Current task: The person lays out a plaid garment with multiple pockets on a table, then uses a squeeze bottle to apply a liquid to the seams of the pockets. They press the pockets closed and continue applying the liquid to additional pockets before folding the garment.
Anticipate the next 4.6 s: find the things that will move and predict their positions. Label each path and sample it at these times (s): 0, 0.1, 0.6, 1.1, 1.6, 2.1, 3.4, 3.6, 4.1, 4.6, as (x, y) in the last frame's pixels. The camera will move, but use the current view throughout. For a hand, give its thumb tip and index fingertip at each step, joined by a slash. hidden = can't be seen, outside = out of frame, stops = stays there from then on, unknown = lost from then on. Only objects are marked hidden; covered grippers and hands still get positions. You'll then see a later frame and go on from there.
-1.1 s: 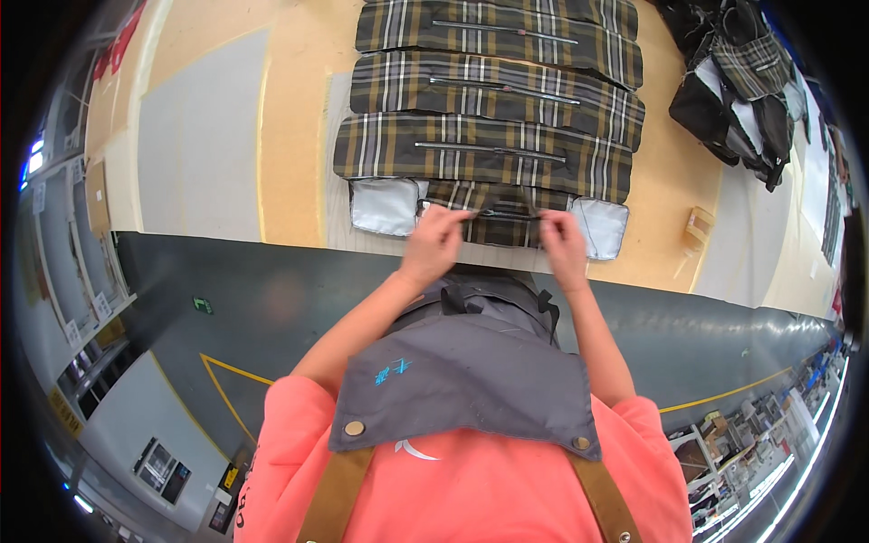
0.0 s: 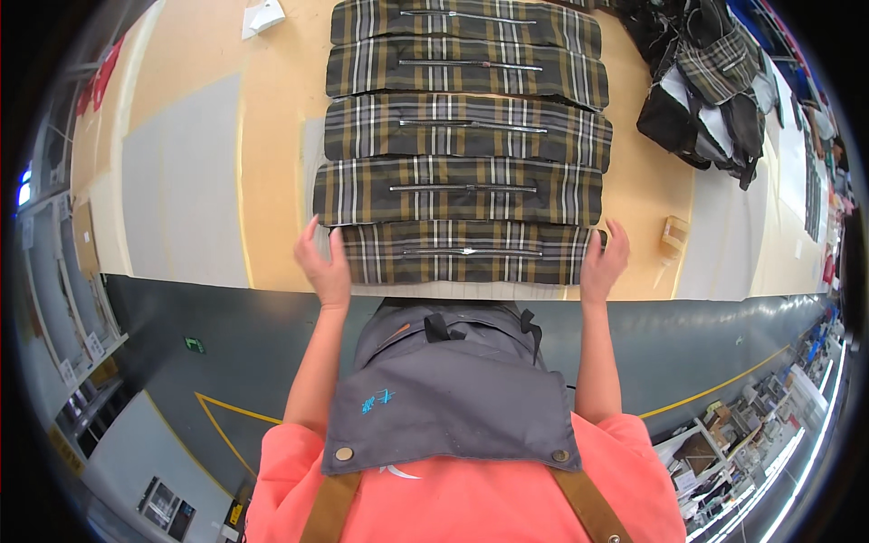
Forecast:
plaid zippered fabric panel: (462, 191) (462, 191) (462, 191) (462, 191) (462, 191) (462, 191) (462, 191) (462, 191) (463, 219) hidden
plaid zippered fabric panel: (470, 129) (470, 129) (470, 129) (470, 129) (470, 129) (470, 129) (467, 159) hidden hidden hidden
plaid zippered fabric panel: (468, 20) (468, 20) (468, 20) (468, 20) (458, 31) (465, 55) (466, 125) (468, 115) (465, 178) (476, 195)
left hand: (338, 232)/(316, 216) (380, 208)/(357, 178) (416, 105)/(390, 67) (427, 35)/(408, 4) (340, 32)/(328, 36) (319, 49)/(321, 55) (347, 119)/(339, 121) (337, 107)/(332, 111) (339, 175)/(329, 175) (318, 193)/(314, 184)
right hand: (596, 233)/(609, 222) (556, 200)/(575, 176) (527, 96)/(553, 66) (529, 35)/(547, 9) (582, 32)/(587, 35) (613, 68)/(608, 67) (603, 139)/(604, 143) (613, 129)/(612, 128) (600, 185)/(602, 178) (628, 215)/(627, 201)

